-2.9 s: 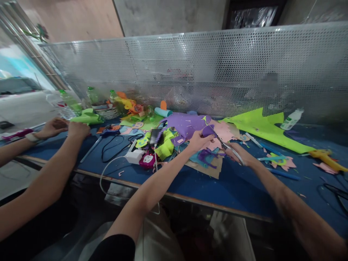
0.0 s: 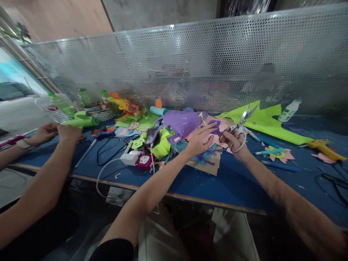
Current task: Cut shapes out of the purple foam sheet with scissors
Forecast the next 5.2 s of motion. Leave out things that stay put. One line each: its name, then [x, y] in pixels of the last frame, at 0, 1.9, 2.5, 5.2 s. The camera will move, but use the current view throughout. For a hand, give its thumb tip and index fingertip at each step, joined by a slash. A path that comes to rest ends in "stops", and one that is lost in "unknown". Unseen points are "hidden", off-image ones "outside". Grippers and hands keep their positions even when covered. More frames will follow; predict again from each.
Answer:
metal scissors: [240, 128] [224, 132] stops
small purple foam cutout: [214, 128] [218, 146] [225, 153] [222, 161]
yellow hot glue gun: [325, 149] [325, 149] [325, 149] [301, 134]
left hand: [214, 137]/[218, 129] [220, 146]/[217, 147] [227, 158]/[227, 154] [220, 164]/[221, 160]
right hand: [225, 132]/[227, 135] [227, 144]/[224, 145] [279, 166]/[274, 161] [296, 137]/[287, 139]

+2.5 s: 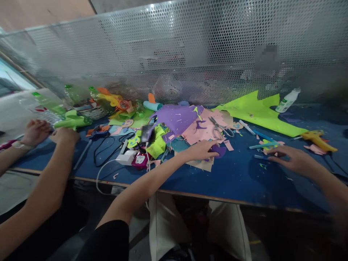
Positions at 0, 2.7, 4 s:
small purple foam cutout: [219, 151] [216, 158] [215, 163]
yellow hot glue gun: [318, 140] [292, 130] [233, 157]
left hand: [221, 156]/[221, 151] [214, 161]/[215, 157] [208, 165]/[209, 164]
right hand: [271, 160]/[267, 154] [288, 135]/[280, 136] [228, 165]/[237, 159]

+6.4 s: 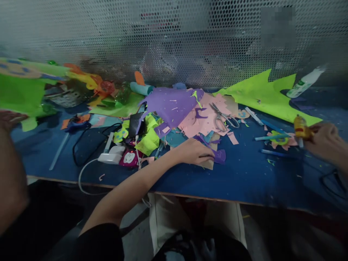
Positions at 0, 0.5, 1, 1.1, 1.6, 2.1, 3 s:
small purple foam cutout: [219, 156] [219, 156] [220, 153] [219, 153] [218, 156] [217, 155] [220, 147]
yellow hot glue gun: [302, 130] [311, 143] stops
left hand: [212, 159]/[213, 158] [216, 158]/[214, 152] [213, 145]/[212, 146] [211, 144]/[210, 145] [212, 153]/[209, 150] [212, 159]/[210, 151] [219, 151]/[215, 152]
right hand: [299, 140]/[310, 127] [241, 155]/[239, 147] [228, 145]/[229, 151] [226, 148]/[228, 153] [221, 154]/[225, 155] [219, 156]/[224, 151] [222, 153]/[231, 153]

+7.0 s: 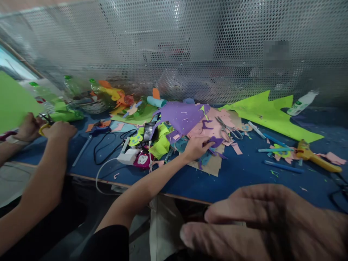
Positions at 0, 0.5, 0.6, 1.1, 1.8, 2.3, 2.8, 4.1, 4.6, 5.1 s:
metal scissors: [227, 129] [227, 129] [227, 129] [227, 129] [226, 126] [245, 121] [242, 128] [230, 145] [226, 151] hidden
small purple foam cutout: [216, 142] [216, 142] [216, 142] [214, 139] [214, 138] [211, 134] [213, 135] [206, 133] stops
left hand: [214, 144]/[209, 146] [214, 144]/[209, 147] [215, 144]/[209, 147] [212, 141]/[211, 138] [212, 139]/[212, 135] [212, 136]/[210, 132] [214, 138]/[210, 142] [212, 138]/[211, 143] stops

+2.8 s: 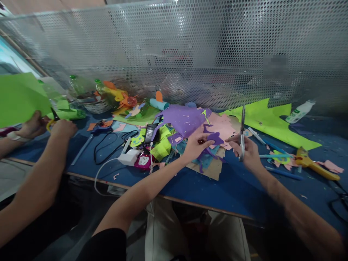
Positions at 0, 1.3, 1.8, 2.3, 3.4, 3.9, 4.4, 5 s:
metal scissors: [243, 133] [231, 149] [227, 154] hidden [225, 157] [226, 153] [227, 157] [227, 157]
small purple foam cutout: [214, 138] [208, 136] [208, 137] [208, 137] [207, 140] [207, 139] [208, 142] [209, 143]
left hand: [215, 142]/[211, 145] [213, 141]/[212, 147] [215, 142]/[210, 148] [215, 142]/[211, 149] [216, 145]/[212, 152] [216, 144]/[210, 153] stops
right hand: [231, 142]/[232, 140] [228, 157]/[226, 154] [223, 161]/[222, 159] unknown

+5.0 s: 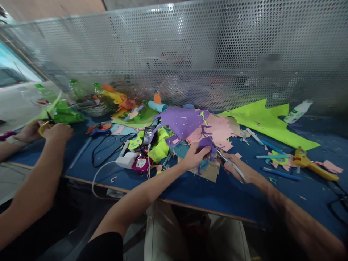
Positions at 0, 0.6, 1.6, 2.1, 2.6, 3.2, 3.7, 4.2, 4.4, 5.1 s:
metal scissors: [224, 159] [225, 158] [228, 162] [226, 160] [229, 146] [234, 142] [246, 136] [227, 162] stops
small purple foam cutout: [206, 145] [207, 146] [207, 148] [207, 148] [208, 144] [213, 152] [214, 150] [211, 150] [211, 151] [213, 153]
left hand: [212, 147]/[209, 157] [213, 147]/[209, 157] [213, 148]/[210, 158] [211, 146]/[210, 155] [215, 146]/[212, 146] [220, 157]/[213, 153] [214, 145]/[212, 150] [208, 142]/[205, 151] [209, 142]/[205, 152] [212, 146]/[206, 156]
right hand: [223, 163]/[221, 166] [223, 165]/[220, 164] [226, 166]/[220, 167] [218, 166]/[224, 164] [220, 154]/[223, 153] [221, 152]/[227, 149] [232, 144]/[235, 146] [220, 166]/[222, 164] [221, 165]/[220, 168] [224, 166]/[221, 170]

